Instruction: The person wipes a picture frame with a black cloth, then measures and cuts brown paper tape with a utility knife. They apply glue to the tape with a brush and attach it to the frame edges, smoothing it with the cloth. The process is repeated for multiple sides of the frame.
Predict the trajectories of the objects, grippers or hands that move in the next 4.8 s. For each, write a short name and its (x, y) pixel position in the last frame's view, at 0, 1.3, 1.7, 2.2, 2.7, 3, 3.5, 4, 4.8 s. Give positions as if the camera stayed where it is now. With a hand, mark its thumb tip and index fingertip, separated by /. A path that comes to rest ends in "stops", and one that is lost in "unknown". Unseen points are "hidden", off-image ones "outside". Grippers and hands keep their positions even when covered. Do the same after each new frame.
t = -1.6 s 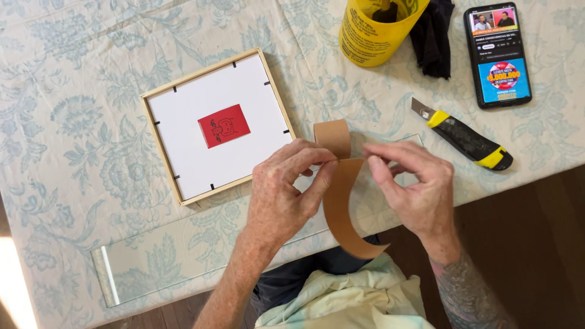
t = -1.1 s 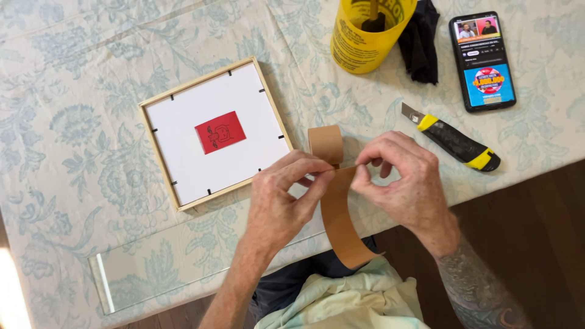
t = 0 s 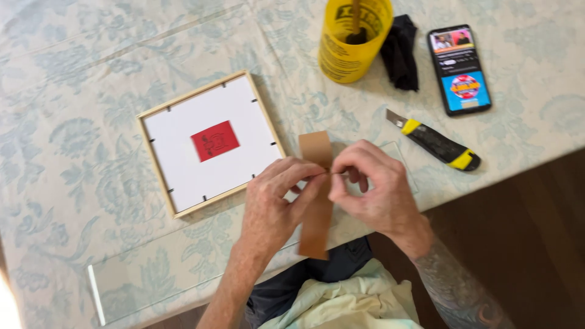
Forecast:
brown paper tape strip: (316, 216) (320, 214) (321, 211) (324, 214) (316, 210) (310, 199) (313, 225) (329, 204) (322, 219)
black and yellow utility knife: (436, 143) (396, 171) (384, 165) (382, 156) (397, 156) (396, 168) (388, 178) (375, 165) (413, 172)
left hand: (323, 177)/(325, 177) (301, 167)/(304, 158) (315, 174)/(309, 156) (320, 179)/(319, 160) (317, 176)/(313, 143) (309, 173)/(312, 147) (316, 190)/(312, 157) (316, 201)/(314, 161) (321, 199)/(318, 165)
right hand: (332, 172)/(332, 173) (397, 176)/(385, 163) (385, 166)/(372, 158) (384, 158)/(371, 146) (395, 162)/(387, 144) (402, 171)/(387, 160) (392, 182)/(376, 169) (374, 165)/(360, 157) (410, 181)/(406, 157)

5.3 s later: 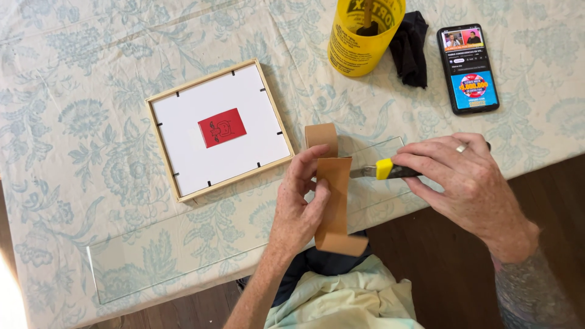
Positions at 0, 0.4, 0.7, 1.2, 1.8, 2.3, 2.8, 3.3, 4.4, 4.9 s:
brown paper tape strip: (335, 208) (333, 198) (333, 194) (343, 199) (329, 194) (336, 210) (336, 211) (340, 192) (271, 223) (269, 216)
brown paper tape roll: (321, 138) (321, 138) (321, 138) (321, 138) (321, 138) (321, 138) (321, 138) (321, 138) (309, 97) (301, 88)
black and yellow utility knife: (406, 167) (390, 154) (382, 151) (381, 152) (417, 160) (382, 169) (375, 161) (438, 144) hidden (438, 148)
left hand: (319, 183)/(328, 151) (335, 190)/(330, 151) (336, 186)/(330, 149) (327, 180)/(330, 148) (309, 199)/(322, 154) (324, 205)/(324, 144) (324, 179)/(328, 156) (319, 186)/(327, 166) (248, 174)/(236, 157) (241, 167)/(234, 163)
right hand: (407, 175)/(396, 158) (391, 158)/(379, 146) (386, 142)/(370, 146) (392, 144)/(368, 148) (421, 172)/(411, 153) (380, 173)/(367, 162) (375, 162)/(358, 155) (424, 153)/(431, 121) (316, 94)/(314, 77) (293, 161)/(279, 148)

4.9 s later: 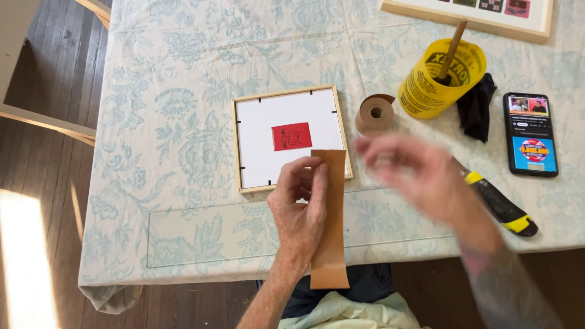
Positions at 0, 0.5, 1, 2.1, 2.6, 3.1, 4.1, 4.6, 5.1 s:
brown paper tape strip: (330, 219) (357, 227) (362, 210) (366, 212) (307, 217) (314, 221) stops
foam brush with wooden handle: (451, 54) (451, 54) (451, 54) (451, 54) (451, 54) (451, 52) (471, 49) (502, 43) (476, 158)
yellow plastic container: (441, 80) (441, 80) (441, 80) (441, 80) (441, 80) (443, 70) (453, 79) (445, 67) (412, 95)
left hand: (322, 169)/(318, 163) (332, 178)/(359, 172) (309, 169)/(318, 168) (330, 179)/(327, 175) (238, 222)/(254, 227) (445, 115)/(413, 36) (439, 112)/(450, 47) (442, 101)/(425, 36) (322, 139)/(316, 128)
right hand: (370, 174)/(360, 159) (352, 204)/(349, 186) (396, 245)/(404, 229) (393, 238)/(401, 218) (339, 216)/(331, 201) (435, 58)/(459, 51) (463, 55)/(481, 54) (522, 36)/(513, 43) (505, 158)/(500, 150)

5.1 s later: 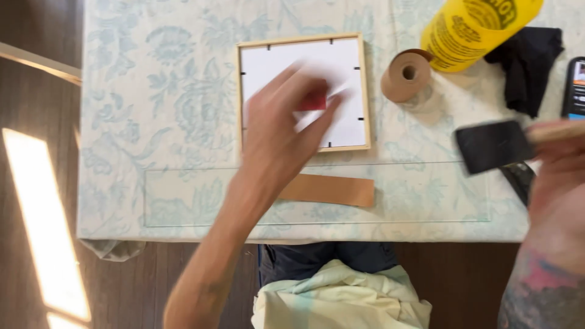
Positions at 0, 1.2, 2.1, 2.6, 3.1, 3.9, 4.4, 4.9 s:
brown paper tape strip: (320, 189) (329, 185) (326, 184) (304, 185) (328, 185) (324, 185) (327, 185) (295, 183)
foam brush with wooden handle: (535, 137) (323, 192) (385, 190) (335, 194) (446, 199) (462, 185) (489, 192) (260, 203)
left hand: (345, 101)/(339, 86) (270, 191)/(269, 191) (272, 192)/(272, 188) (270, 191)/(270, 187) (271, 192)/(270, 186) (272, 192)/(272, 186) (281, 192)/(276, 186) (382, 232)/(351, 200)
right hand: (568, 139)/(562, 127) (336, 187)/(342, 180) (394, 186)/(400, 179) (338, 194)/(343, 183) (449, 195)/(461, 185) (452, 181)/(463, 174) (487, 186)/(496, 176) (294, 191)/(277, 193)

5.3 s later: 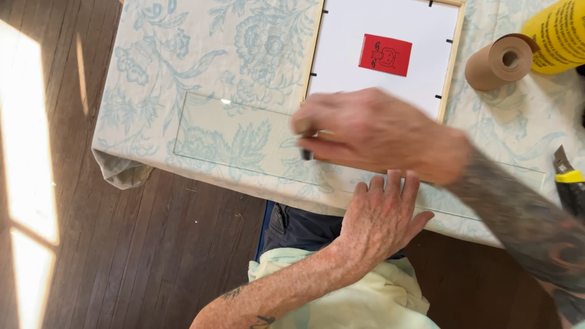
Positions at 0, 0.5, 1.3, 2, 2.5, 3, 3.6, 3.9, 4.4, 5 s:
brown paper tape strip: (350, 157) (370, 169) (387, 154) (441, 187) (452, 168) (451, 167) (421, 127) (413, 108) (381, 101) (378, 101)
foam brush with wooden handle: (307, 137) (317, 135) hidden hidden outside outside outside outside hidden hidden
left hand: (429, 214)/(406, 176) (423, 215)/(406, 167) (412, 201)/(415, 165) (434, 194)/(441, 190) (422, 171)/(436, 155) (399, 165)/(411, 136) (356, 151)/(336, 101) (326, 133)/(320, 91) (329, 90)/(334, 44) (327, 91)/(336, 50)
right hand: (302, 144)/(305, 136) (316, 146)/(320, 135) (575, 74)/(573, 45) unknown

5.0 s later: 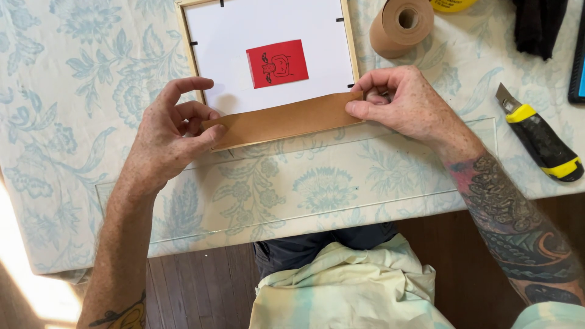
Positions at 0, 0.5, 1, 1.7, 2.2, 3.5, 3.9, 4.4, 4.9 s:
brown paper tape strip: (283, 121) (283, 122) (285, 121) (284, 121) (286, 122) (290, 124) (296, 122) (290, 124) (288, 125)
right hand: (348, 110)/(351, 101) (348, 113)/(353, 100) (348, 113)/(352, 103) (384, 111)/(393, 89) (358, 121)/(377, 96) (360, 125)/(375, 98) (370, 117)/(388, 91) (364, 121)/(383, 100) (361, 124)/(378, 100)

